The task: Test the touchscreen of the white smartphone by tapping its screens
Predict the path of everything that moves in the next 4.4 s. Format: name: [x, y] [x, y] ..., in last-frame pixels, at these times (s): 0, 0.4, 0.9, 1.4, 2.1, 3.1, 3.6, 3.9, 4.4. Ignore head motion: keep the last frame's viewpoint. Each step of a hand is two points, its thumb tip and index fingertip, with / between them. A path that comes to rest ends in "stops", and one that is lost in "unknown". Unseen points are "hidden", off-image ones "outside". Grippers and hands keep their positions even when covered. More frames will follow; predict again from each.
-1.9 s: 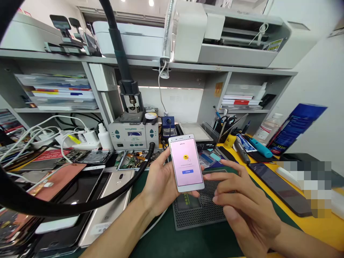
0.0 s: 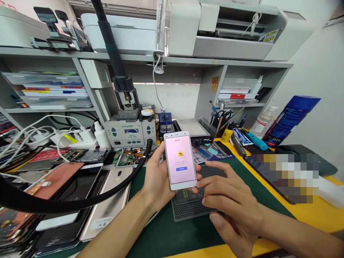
white smartphone: [181, 161] [182, 164] [186, 169] [186, 168] [185, 168] [186, 167] [181, 164] stops
left hand: [167, 142]/[196, 151] [170, 144]/[194, 153] [173, 147]/[197, 156] [172, 147]/[199, 158] [174, 148]/[197, 159] [173, 147]/[196, 154] [167, 144]/[193, 154] [170, 146]/[196, 156] [170, 146]/[193, 152]
right hand: [217, 215]/[205, 211] [212, 212]/[199, 200] [215, 214]/[204, 207] [217, 215]/[206, 213] [205, 238]/[193, 228] [208, 195]/[199, 185] [209, 217]/[199, 212] [201, 241]/[188, 228] [206, 214]/[196, 209]

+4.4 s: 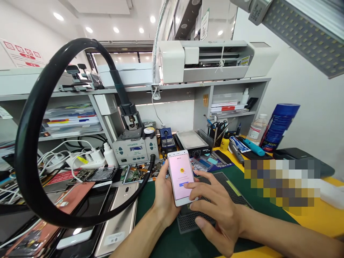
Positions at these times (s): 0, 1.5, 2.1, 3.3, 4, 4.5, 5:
right hand: [204, 220]/[194, 216] [199, 245]/[187, 233] [204, 230]/[195, 226] [209, 220]/[202, 219] [203, 239]/[197, 234] [206, 237]/[201, 235] [211, 225]/[205, 226]

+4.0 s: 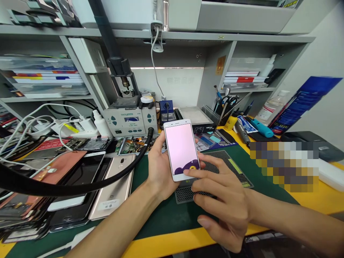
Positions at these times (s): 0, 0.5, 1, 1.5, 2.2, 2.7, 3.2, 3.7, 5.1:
white smartphone: [182, 150] [182, 150] [182, 148] [183, 149] [182, 150] [182, 150] [183, 151] [183, 150] [189, 155]
left hand: [167, 131]/[195, 134] [168, 131]/[196, 135] [167, 131]/[197, 136] [169, 130]/[195, 134] [169, 131]/[194, 135] [167, 131]/[195, 137] [167, 132]/[198, 141] [168, 131]/[198, 137] [174, 134]/[201, 142]
right hand: [206, 216]/[198, 209] [210, 214]/[202, 211] [217, 203]/[209, 204] [212, 196]/[205, 191] [214, 190]/[215, 191] [206, 212]/[205, 210] [203, 223]/[195, 217] [212, 197]/[211, 200] [209, 196]/[203, 195]

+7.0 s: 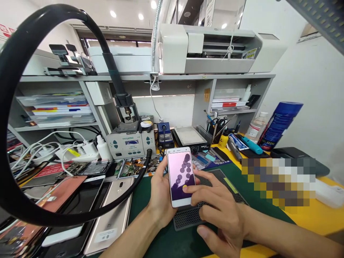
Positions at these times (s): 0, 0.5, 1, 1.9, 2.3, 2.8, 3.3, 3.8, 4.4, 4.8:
white smartphone: [182, 176] [187, 181] [186, 180] [186, 178] [185, 178] [194, 184] [191, 183] [183, 176] [194, 185] [191, 183]
left hand: [169, 158]/[192, 165] [176, 160]/[197, 169] [176, 160]/[197, 167] [174, 158]/[200, 173] [174, 158]/[198, 169] [183, 164]/[204, 172] [181, 163]/[201, 171] [172, 157]/[197, 170] [183, 163]/[201, 169] [180, 163]/[205, 178]
right hand: [207, 230]/[208, 230] [208, 194]/[207, 193] [213, 193]/[210, 196] outside [206, 257]/[208, 249] [210, 186]/[209, 180] [211, 203]/[210, 199] [213, 253]/[217, 248] [206, 231]/[202, 222] [219, 178]/[216, 179]

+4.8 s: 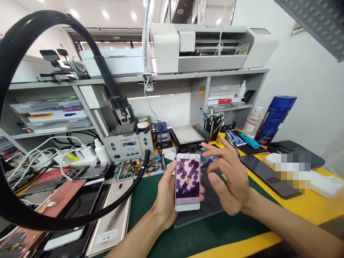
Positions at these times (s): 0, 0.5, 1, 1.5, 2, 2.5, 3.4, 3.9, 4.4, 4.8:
white smartphone: [188, 181] [187, 181] [184, 178] [187, 181] [185, 180] [187, 181] [181, 178] [180, 176] [176, 173] [175, 173]
left hand: [176, 161]/[201, 175] [177, 162]/[195, 168] [172, 159]/[193, 167] [176, 162]/[194, 168] [174, 160]/[198, 173] [177, 162]/[193, 166] [170, 159]/[189, 166] [168, 158]/[193, 168] [165, 156]/[186, 162] [163, 155]/[187, 163]
right hand: [213, 175]/[211, 176] [203, 208]/[202, 205] [209, 222]/[217, 227] [202, 228]/[198, 223] [214, 176]/[210, 179] [196, 219]/[192, 215] [203, 214]/[201, 217] [209, 180]/[204, 184] [211, 191]/[206, 196] [201, 218]/[200, 224]

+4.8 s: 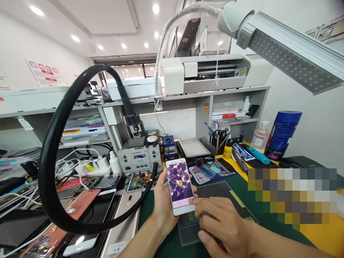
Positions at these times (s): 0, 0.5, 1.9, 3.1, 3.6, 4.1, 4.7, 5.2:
white smartphone: [181, 186] [179, 186] [181, 187] [190, 188] [192, 189] stops
left hand: [170, 168]/[192, 177] [168, 168]/[187, 175] [170, 171]/[188, 175] [181, 172]/[198, 179] [182, 172]/[198, 178] [183, 172]/[202, 181] [184, 174]/[206, 181] [183, 173]/[206, 181]
right hand: [206, 233]/[205, 240] [208, 223]/[204, 231] [204, 213]/[201, 221] [200, 192]/[187, 174] [209, 206]/[188, 176] [208, 201]/[188, 172] [196, 198]/[187, 179] [201, 200]/[188, 178]

